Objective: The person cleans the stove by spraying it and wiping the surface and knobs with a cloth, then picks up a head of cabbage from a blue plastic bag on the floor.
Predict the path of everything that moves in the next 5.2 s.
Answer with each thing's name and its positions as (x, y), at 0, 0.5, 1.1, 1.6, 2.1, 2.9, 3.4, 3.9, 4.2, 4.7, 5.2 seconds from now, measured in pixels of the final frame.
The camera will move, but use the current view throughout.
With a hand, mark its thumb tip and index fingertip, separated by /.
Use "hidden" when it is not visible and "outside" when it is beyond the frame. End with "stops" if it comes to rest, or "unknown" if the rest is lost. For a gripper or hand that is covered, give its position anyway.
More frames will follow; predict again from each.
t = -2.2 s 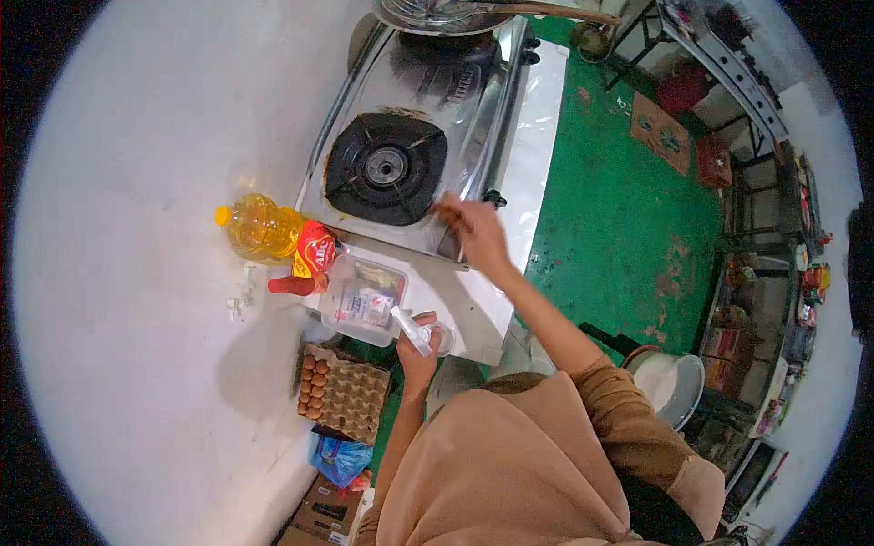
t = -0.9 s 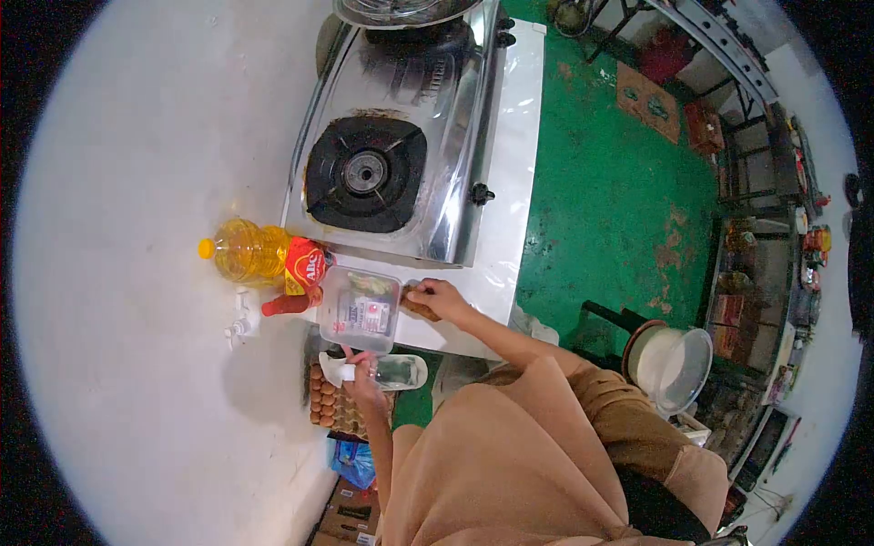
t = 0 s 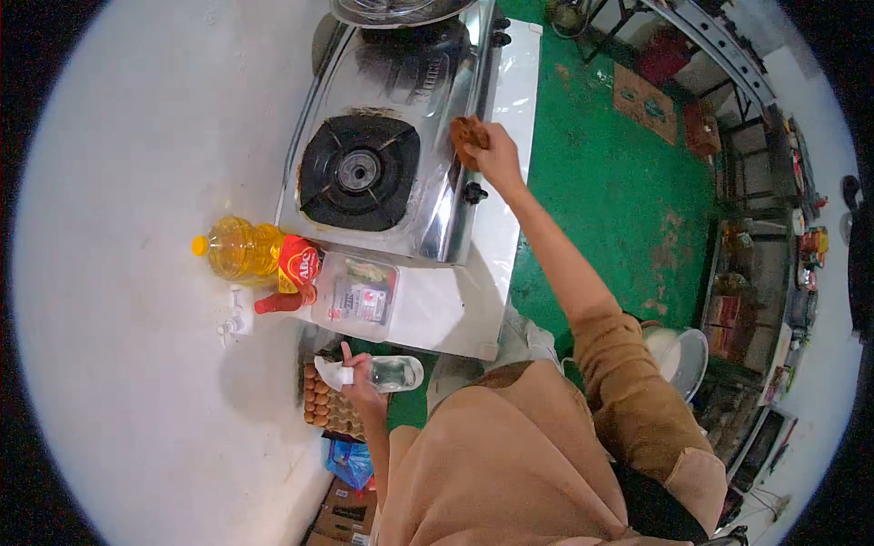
orange-brown cloth: (467, 139) (428, 226) (475, 271) (478, 226) (476, 184) (504, 184) (486, 159) (480, 131) (495, 146) (496, 82) (481, 218)
clear spray bottle: (382, 374) (386, 379) (397, 374) (418, 357) (420, 339) (437, 304) (429, 312) (432, 307) (433, 296) (434, 296) (427, 329)
left hand: (362, 362)/(362, 356) (366, 369)/(367, 361) (385, 366)/(385, 359) (410, 343)/(410, 334) (410, 325)/(411, 318) (427, 291)/(428, 281) (419, 298)/(416, 292) (422, 290)/(418, 284) (423, 279)/(418, 274) (423, 281)/(416, 276) (423, 319)/(416, 312)
right hand: (466, 146)/(471, 127) (442, 239)/(431, 226) (474, 279)/(471, 269) (483, 239)/(480, 216) (487, 184)/(476, 175) (503, 184)/(508, 172) (488, 165)/(493, 153) (485, 146)/(479, 124) (500, 142)/(500, 135) (499, 85)/(498, 72) (481, 212)/(481, 205)

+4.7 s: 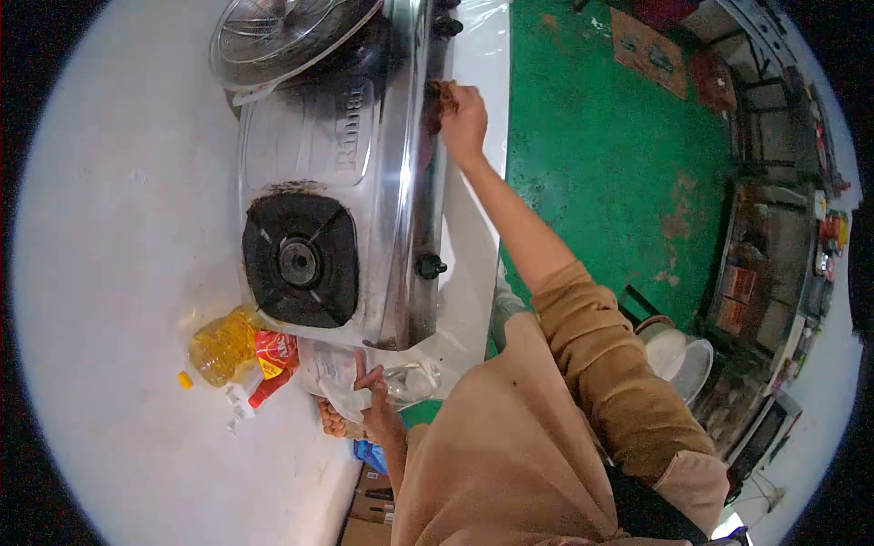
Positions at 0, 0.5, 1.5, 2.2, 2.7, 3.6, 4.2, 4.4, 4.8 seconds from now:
orange-brown cloth: (444, 98) (447, 274) (384, 351) (450, 338) (476, 268) (521, 382) (521, 401) (553, 396) (722, 408)
clear spray bottle: (400, 382) (403, 397) (395, 443) (396, 419) (405, 386) (390, 377) (404, 417) (402, 415) (450, 457)
left hand: (382, 382)/(377, 374) (395, 396)/(388, 389) (397, 448)/(389, 441) (405, 423)/(396, 416) (418, 389)/(408, 382) (417, 402)/(384, 387) (417, 396)/(380, 385) (407, 388)/(368, 390) (554, 395)/(549, 377)
right hand: (450, 102)/(444, 83) (447, 267)/(446, 257) (393, 355)/(387, 348) (451, 341)/(445, 325) (487, 278)/(475, 263) (515, 385)/(517, 369) (516, 409)/(515, 380) (557, 397)/(551, 376) (733, 411)/(737, 382)

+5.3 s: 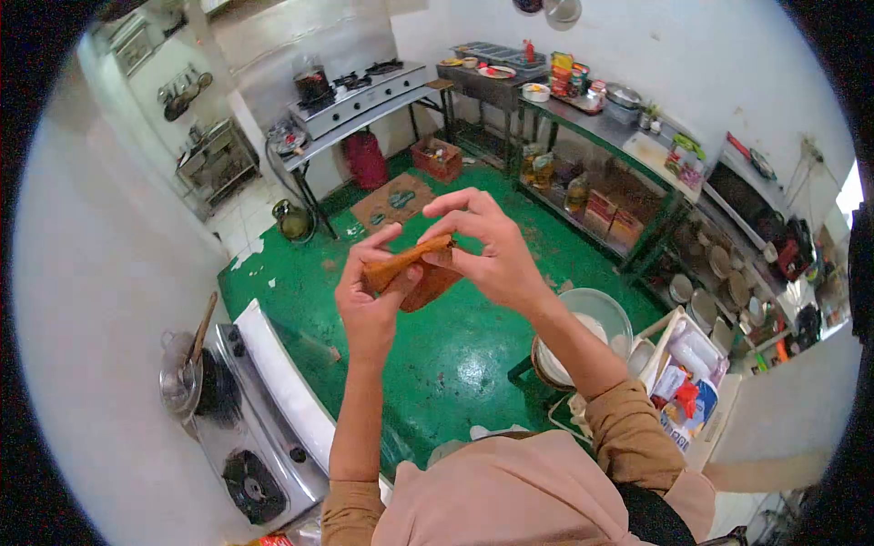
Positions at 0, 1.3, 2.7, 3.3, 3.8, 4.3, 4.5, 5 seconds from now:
orange-brown cloth: (415, 273) (438, 333) (508, 328) (531, 321) (517, 352) (445, 410) (435, 451) (338, 494)
left hand: (419, 267)/(397, 262) (418, 311)/(411, 297) (403, 297)/(404, 293) (510, 317)/(520, 310) (480, 349)/(479, 334) (435, 423)/(428, 420) (422, 464)/(418, 464) (357, 507)/(350, 507)
right hand: (433, 250)/(432, 232) (451, 340)/(450, 302) (609, 322)/(599, 276) (520, 320)/(528, 299) (536, 331)/(525, 310) (471, 396)/(465, 396) (436, 431)/(432, 434) (349, 476)/(342, 478)

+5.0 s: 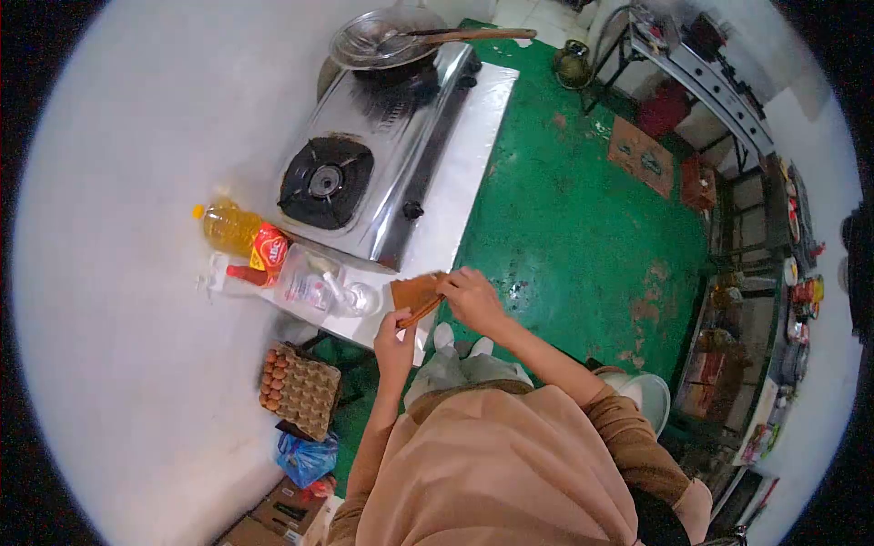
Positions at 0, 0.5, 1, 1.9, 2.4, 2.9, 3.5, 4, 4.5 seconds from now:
orange-brown cloth: (417, 295) (409, 298) (407, 296) (416, 295) (406, 295) (399, 302) (402, 297) (403, 296) (356, 306)
clear spray bottle: (354, 298) (354, 298) (354, 298) (354, 298) (354, 298) (352, 297) (348, 329) (350, 356) (333, 361)
left hand: (412, 322)/(406, 314) (397, 324)/(392, 317) (359, 322)/(352, 319) (402, 313)/(395, 313) (397, 319)/(391, 323) (364, 294)/(334, 289) (353, 326)/(340, 320) (351, 351)/(333, 343) (331, 358)/(319, 353)
right hand: (451, 297)/(443, 292) (434, 295)/(429, 292) (423, 280)/(422, 273) (433, 289)/(432, 276) (419, 272)/(421, 256) (407, 287)/(398, 275) (401, 293)/(392, 281) (404, 301)/(396, 293) (365, 305)/(350, 304)

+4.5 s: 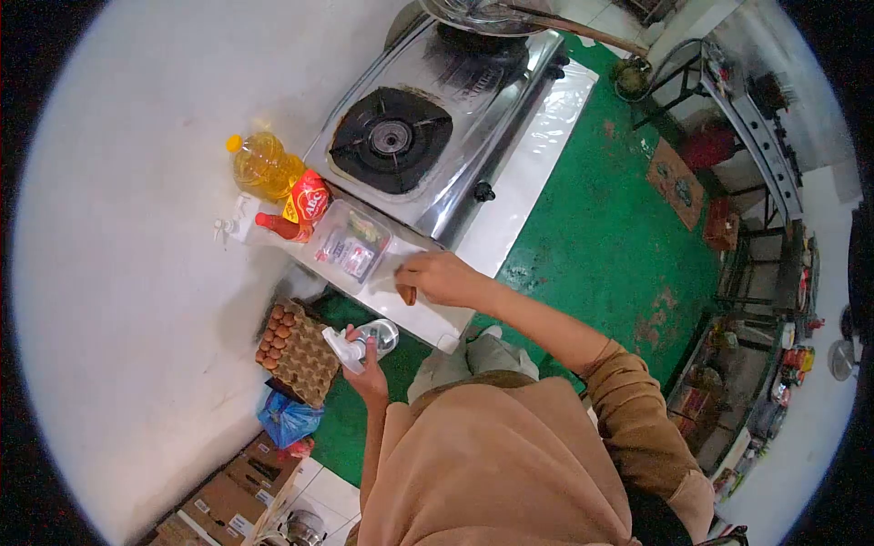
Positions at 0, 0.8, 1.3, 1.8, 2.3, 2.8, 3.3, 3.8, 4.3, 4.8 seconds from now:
clear spray bottle: (366, 340) (373, 339) (408, 272) stops
left hand: (370, 340)/(356, 332) (377, 339)/(363, 329) (421, 272)/(401, 261) (418, 334)/(422, 331) (561, 324)/(557, 323) (638, 315)/(633, 315) (647, 337)/(642, 335) (605, 370)/(600, 368) (562, 416)/(560, 412) (471, 451)/(472, 450)
right hand: (425, 290)/(407, 286) (431, 307)/(416, 291) (496, 344)/(492, 335) (540, 376)/(540, 368) (586, 375)/(584, 375) (566, 363)/(562, 363) (584, 328)/(573, 328) (537, 337)/(527, 334) (495, 400)/(492, 394) (385, 438)/(382, 433)

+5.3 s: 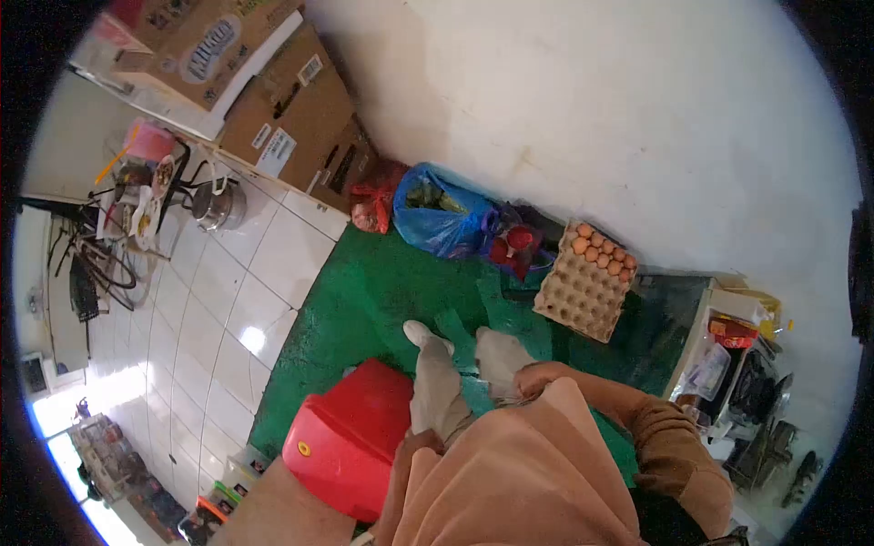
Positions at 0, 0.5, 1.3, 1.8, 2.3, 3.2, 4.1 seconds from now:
blue plastic bag: (442, 213) (442, 213) (435, 209) (431, 211) (425, 214) (416, 216) (412, 214)
head of cabbage: hidden (437, 195) (458, 205) (450, 206) (455, 207) stops
left hand: (440, 451)/(435, 448) (418, 235)/(413, 215) (421, 242)/(422, 234) (419, 246)/(421, 238) (413, 251)/(415, 241) (403, 243)/(403, 238) (410, 237)/(406, 227)
right hand: (529, 399)/(530, 399) (440, 202)/(441, 198) (457, 213)/(460, 189) (436, 206)/(447, 187) (439, 199)/(443, 191) stops

